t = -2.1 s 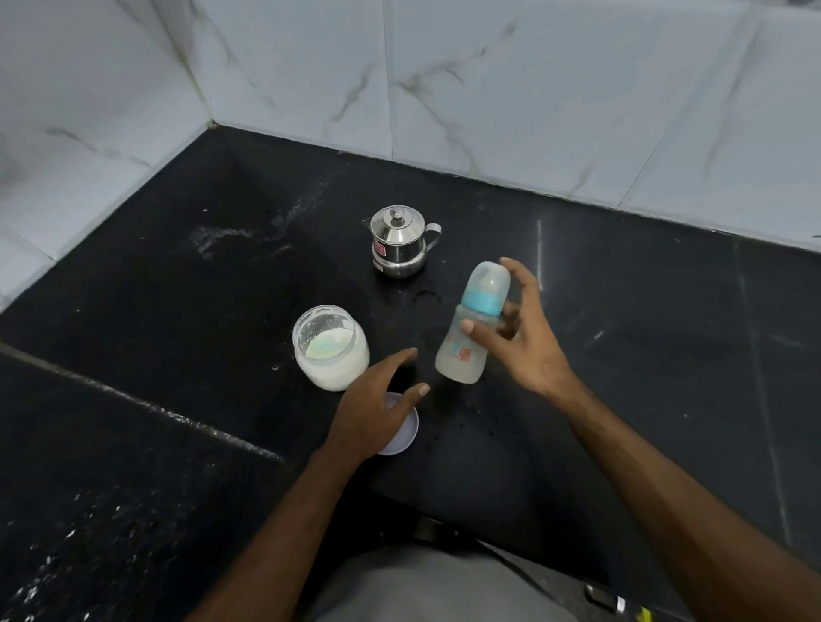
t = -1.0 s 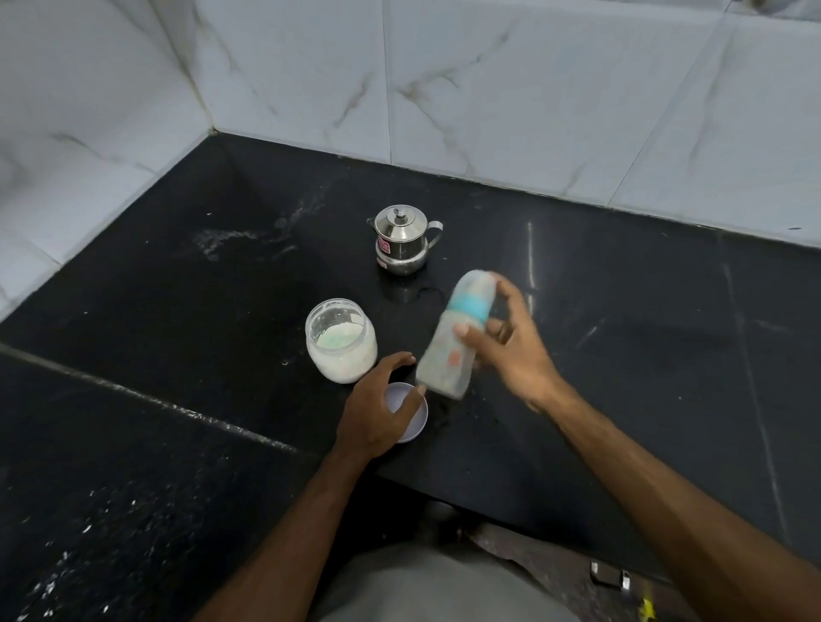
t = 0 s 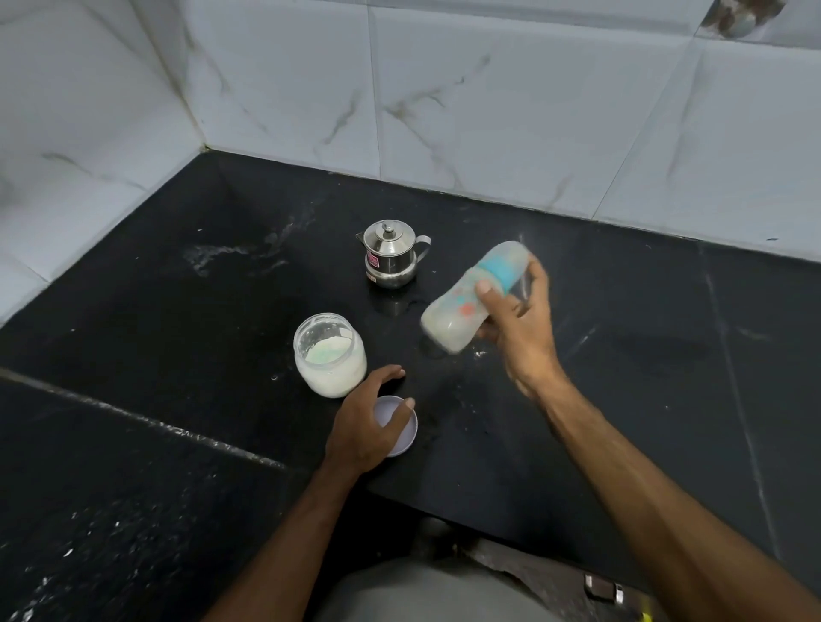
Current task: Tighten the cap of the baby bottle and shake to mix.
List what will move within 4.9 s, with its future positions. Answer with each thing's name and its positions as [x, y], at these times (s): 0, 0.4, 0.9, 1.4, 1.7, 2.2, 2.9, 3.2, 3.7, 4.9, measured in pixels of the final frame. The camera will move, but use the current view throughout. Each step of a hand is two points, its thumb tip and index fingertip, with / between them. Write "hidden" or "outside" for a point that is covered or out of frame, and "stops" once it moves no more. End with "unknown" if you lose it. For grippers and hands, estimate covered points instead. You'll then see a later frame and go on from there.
baby bottle with blue collar: [473, 298] [448, 328] [459, 312] [461, 310] [478, 294] [433, 352] [435, 346] [435, 345] [474, 288] [443, 336]
right hand: [475, 289]/[508, 255] [452, 320]/[476, 270] [464, 302]/[493, 260] [465, 304]/[494, 260] [479, 288]/[511, 254] [433, 351]/[450, 287] [436, 345]/[454, 281] [436, 343]/[454, 279] [478, 281]/[507, 246] [443, 329]/[465, 274]

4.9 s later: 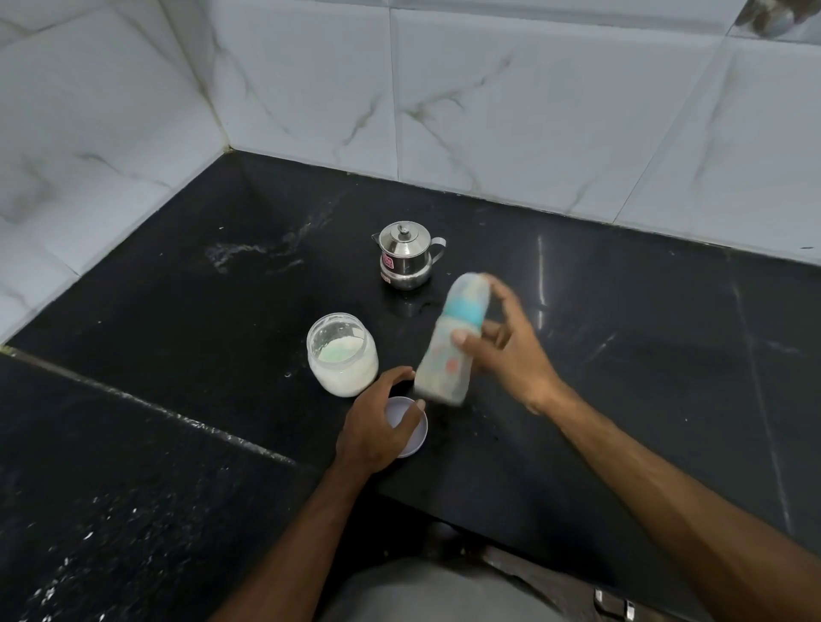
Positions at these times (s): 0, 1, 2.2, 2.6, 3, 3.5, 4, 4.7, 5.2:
baby bottle with blue collar: [454, 340] [473, 314] [452, 335] [471, 304] [481, 301] [445, 356] [476, 309] [461, 308] [455, 333]
right hand: [454, 333]/[478, 278] [476, 310]/[504, 264] [455, 331]/[476, 279] [476, 298]/[504, 261] [486, 295]/[515, 261] [446, 352]/[465, 290] [480, 302]/[510, 263] [467, 303]/[494, 261] [459, 331]/[484, 277]

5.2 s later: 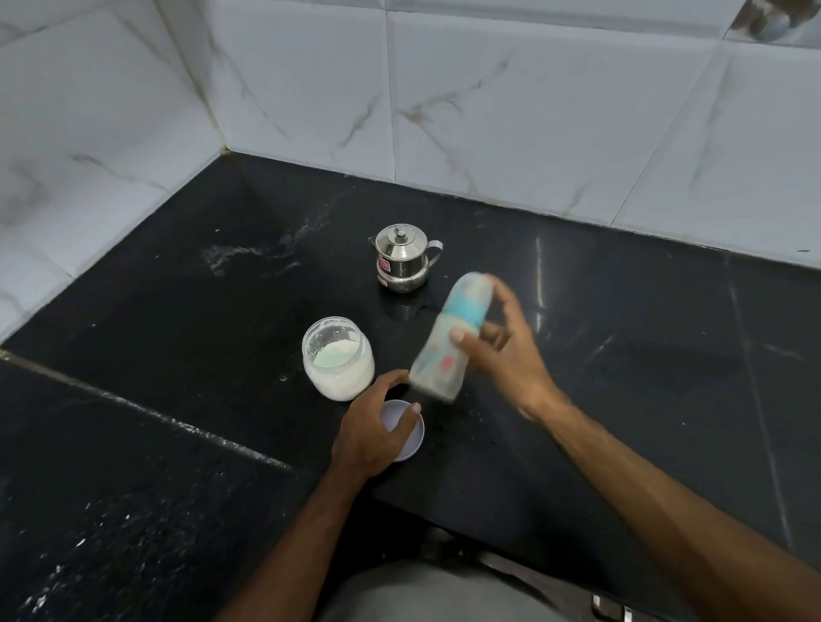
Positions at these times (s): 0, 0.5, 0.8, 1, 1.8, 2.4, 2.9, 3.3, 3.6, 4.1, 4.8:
baby bottle with blue collar: [452, 337] [449, 343] [434, 373] [436, 345] [480, 292] [453, 334] [476, 298] [455, 330] [476, 302] [440, 356] [439, 353]
right hand: [455, 335]/[481, 281] [451, 339]/[473, 282] [433, 378]/[441, 307] [435, 355]/[448, 279] [483, 289]/[511, 248] [457, 332]/[475, 277] [479, 298]/[507, 260] [460, 326]/[483, 277] [480, 300]/[507, 263] [442, 354]/[458, 292] [442, 352]/[456, 287]

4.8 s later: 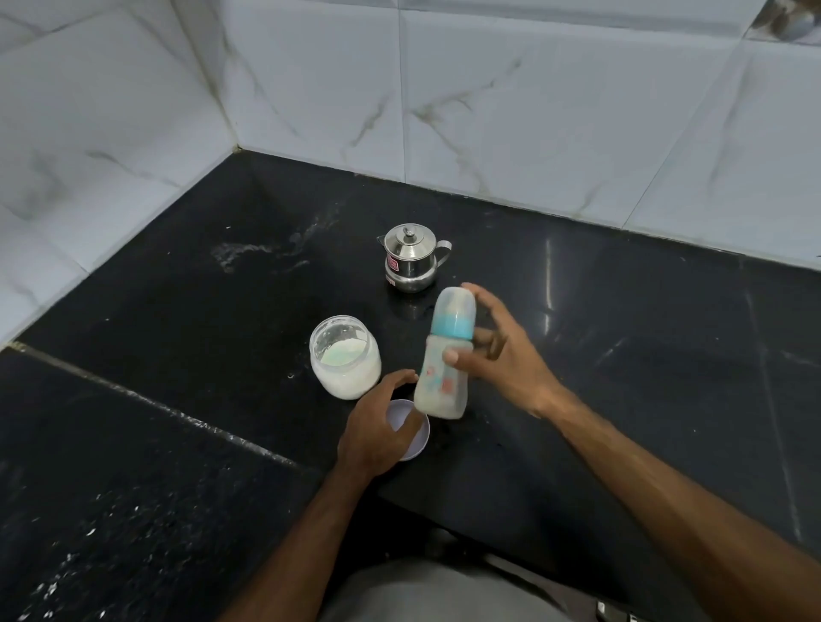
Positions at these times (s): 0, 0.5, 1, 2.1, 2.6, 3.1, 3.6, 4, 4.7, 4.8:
baby bottle with blue collar: [446, 354] [486, 287] [446, 348] [447, 344] [484, 286] [447, 341] [475, 301] [485, 288] [469, 297] [461, 307]
right hand: [449, 353]/[464, 288] [490, 285]/[518, 249] [448, 345]/[462, 280] [447, 344]/[464, 281] [483, 286]/[514, 249] [449, 338]/[465, 276] [480, 294]/[506, 256] [486, 284]/[516, 249] [473, 295]/[498, 252] [465, 306]/[491, 260]

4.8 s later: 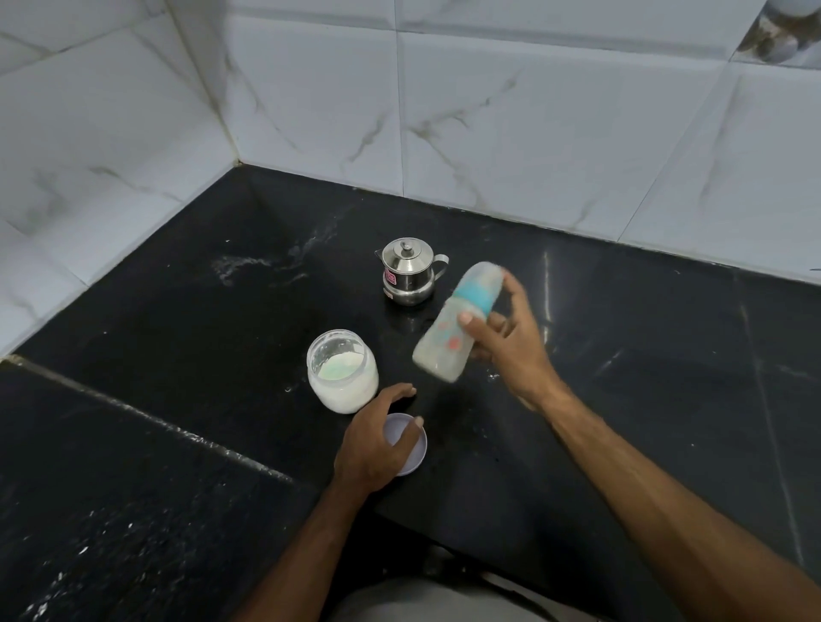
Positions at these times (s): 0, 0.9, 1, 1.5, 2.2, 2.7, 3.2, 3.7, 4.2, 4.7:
baby bottle with blue collar: [458, 322] [454, 331] [481, 300] [443, 364] [456, 335] [440, 358] [497, 295] [445, 348] [460, 333] [456, 340]
right hand: [461, 321]/[487, 275] [457, 328]/[480, 275] [484, 299]/[512, 264] [444, 360]/[464, 300] [460, 333]/[486, 282] [438, 358]/[460, 295] [499, 292]/[530, 261] [447, 348]/[471, 288] [462, 330]/[488, 280] [459, 338]/[484, 286]

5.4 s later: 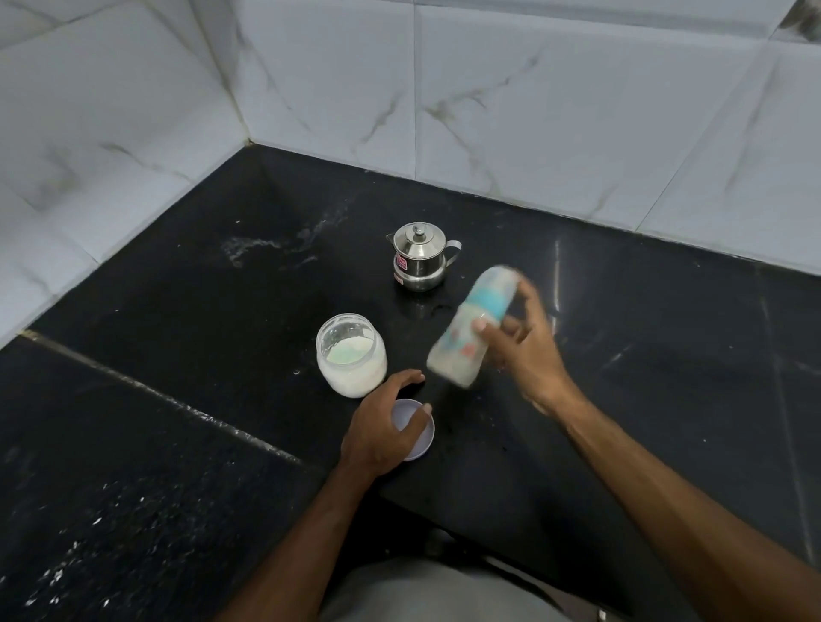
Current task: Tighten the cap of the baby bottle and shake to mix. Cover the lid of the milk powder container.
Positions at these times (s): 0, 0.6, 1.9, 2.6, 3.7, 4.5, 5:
baby bottle with blue collar: [473, 327] [456, 263] [438, 277] stops
round lavender lid: [408, 428] [408, 428] [408, 428] [416, 405] [342, 345] stops
left hand: [427, 405]/[419, 375] [427, 405]/[420, 374] [443, 450]/[419, 386] [432, 408]/[411, 375] [383, 367]/[337, 330] [380, 372]/[329, 331] [376, 374]/[325, 331]
right hand: [477, 325]/[502, 278] [444, 279]/[463, 228] [476, 365]/[490, 335] [413, 439]/[424, 367] [347, 367]/[308, 326] [352, 368]/[322, 305] [355, 373]/[311, 311]

